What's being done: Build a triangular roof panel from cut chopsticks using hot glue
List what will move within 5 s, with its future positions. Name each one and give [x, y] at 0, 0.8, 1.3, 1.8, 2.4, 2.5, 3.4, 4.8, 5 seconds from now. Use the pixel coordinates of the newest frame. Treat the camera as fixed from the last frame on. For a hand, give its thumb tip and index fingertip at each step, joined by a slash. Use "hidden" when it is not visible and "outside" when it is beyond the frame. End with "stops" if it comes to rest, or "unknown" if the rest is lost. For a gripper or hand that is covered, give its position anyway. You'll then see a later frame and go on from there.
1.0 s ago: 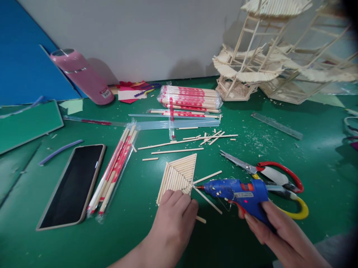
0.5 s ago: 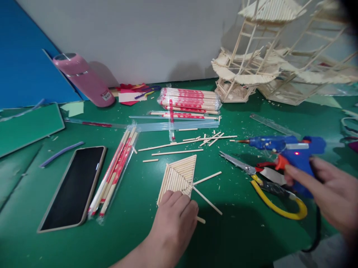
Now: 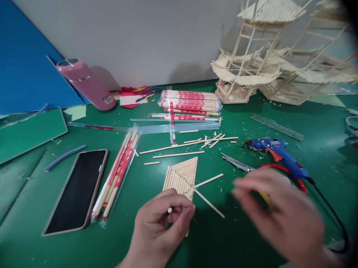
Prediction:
short cut chopstick: [170, 211] [173, 213] [186, 206] stops
left hand: [192, 207]/[195, 214] [188, 206]/[196, 206] [182, 199]/[189, 198] stops
right hand: [243, 189]/[239, 184] [214, 201]/[207, 197] [203, 194]/[197, 193] [200, 193]/[194, 191] [201, 193]/[196, 194] stops

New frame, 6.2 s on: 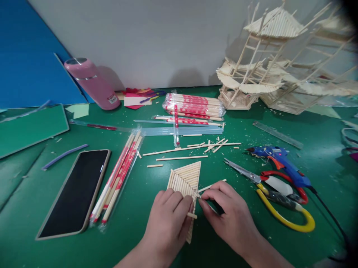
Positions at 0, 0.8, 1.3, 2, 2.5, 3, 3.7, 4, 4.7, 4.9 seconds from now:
right hand: [205, 200]/[201, 201] [202, 200]/[200, 203] [202, 200]/[200, 203] [202, 199]/[200, 204] [204, 200]/[200, 200] [203, 201]/[199, 203] [211, 201]/[215, 209] [207, 199]/[202, 198] [203, 198]/[199, 200] [202, 199]/[199, 201]

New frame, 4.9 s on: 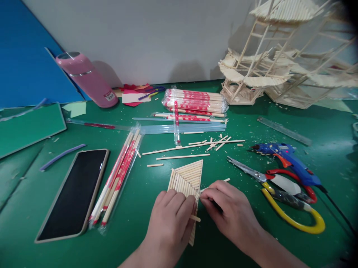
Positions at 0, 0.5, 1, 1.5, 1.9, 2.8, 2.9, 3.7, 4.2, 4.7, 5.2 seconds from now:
short cut chopstick: [195, 218] [194, 218] [198, 225] [205, 225] [209, 225] [190, 207] [192, 212] [199, 214] stops
left hand: [189, 208]/[197, 207] [192, 208]/[197, 205] [195, 211]/[201, 204] [205, 218]/[205, 197] [209, 212]/[205, 197] [191, 194]/[195, 196] [191, 198]/[196, 198] [193, 206]/[194, 207] stops
right hand: [204, 199]/[201, 201] [207, 200]/[203, 199] [224, 196]/[234, 211] [221, 201]/[231, 213] [220, 200]/[230, 214] [226, 196]/[230, 204] [222, 198]/[217, 194] [204, 201]/[202, 202] stops

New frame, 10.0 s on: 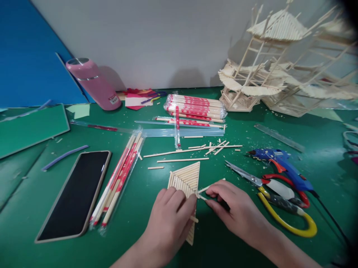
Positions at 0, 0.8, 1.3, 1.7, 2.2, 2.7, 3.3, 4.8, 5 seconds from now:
short cut chopstick: [194, 219] [198, 224] [197, 228] [197, 230] [197, 229] [197, 230] [197, 230] stops
left hand: [188, 207]/[197, 201] [196, 214]/[201, 205] [197, 213]/[203, 205] [198, 214]/[201, 209] [197, 216]/[198, 213] [197, 218]/[200, 213] [197, 216]/[199, 213] [196, 216]/[201, 208] [197, 216]/[201, 206]
right hand: [211, 200]/[206, 196] [204, 193]/[204, 200] [238, 162]/[236, 171] [215, 190]/[208, 186] [202, 199]/[201, 204] [201, 198]/[204, 205] [200, 198]/[203, 204] [201, 195]/[204, 203] [201, 194]/[203, 201]

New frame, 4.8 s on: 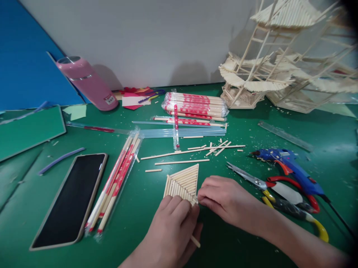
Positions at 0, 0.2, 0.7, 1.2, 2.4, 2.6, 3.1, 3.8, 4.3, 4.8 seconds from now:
triangular chopstick roof panel: [182, 194] [183, 193] [182, 194] [182, 194] [182, 194] [182, 194] [182, 194] [183, 199] [188, 215] [185, 200]
short cut chopstick: [195, 241] [195, 241] [195, 241] [195, 237] [194, 238] [195, 237] [196, 238] [194, 250] [175, 238] [193, 231]
left hand: [196, 223]/[201, 213] [196, 222]/[201, 212] [196, 222]/[199, 217] [195, 221]/[195, 225] [195, 222]/[194, 227] [196, 222]/[196, 223] [196, 223]/[203, 207] [197, 227]/[204, 214] [179, 236]/[183, 214] [193, 217]/[199, 210]
right hand: [201, 200]/[204, 208] [200, 200]/[203, 206] [201, 196]/[199, 202] [200, 205]/[200, 207] [200, 201]/[200, 202] [202, 201]/[201, 206] [202, 198]/[202, 204] [213, 194]/[203, 193] [236, 185]/[231, 170] [204, 206]/[198, 206]

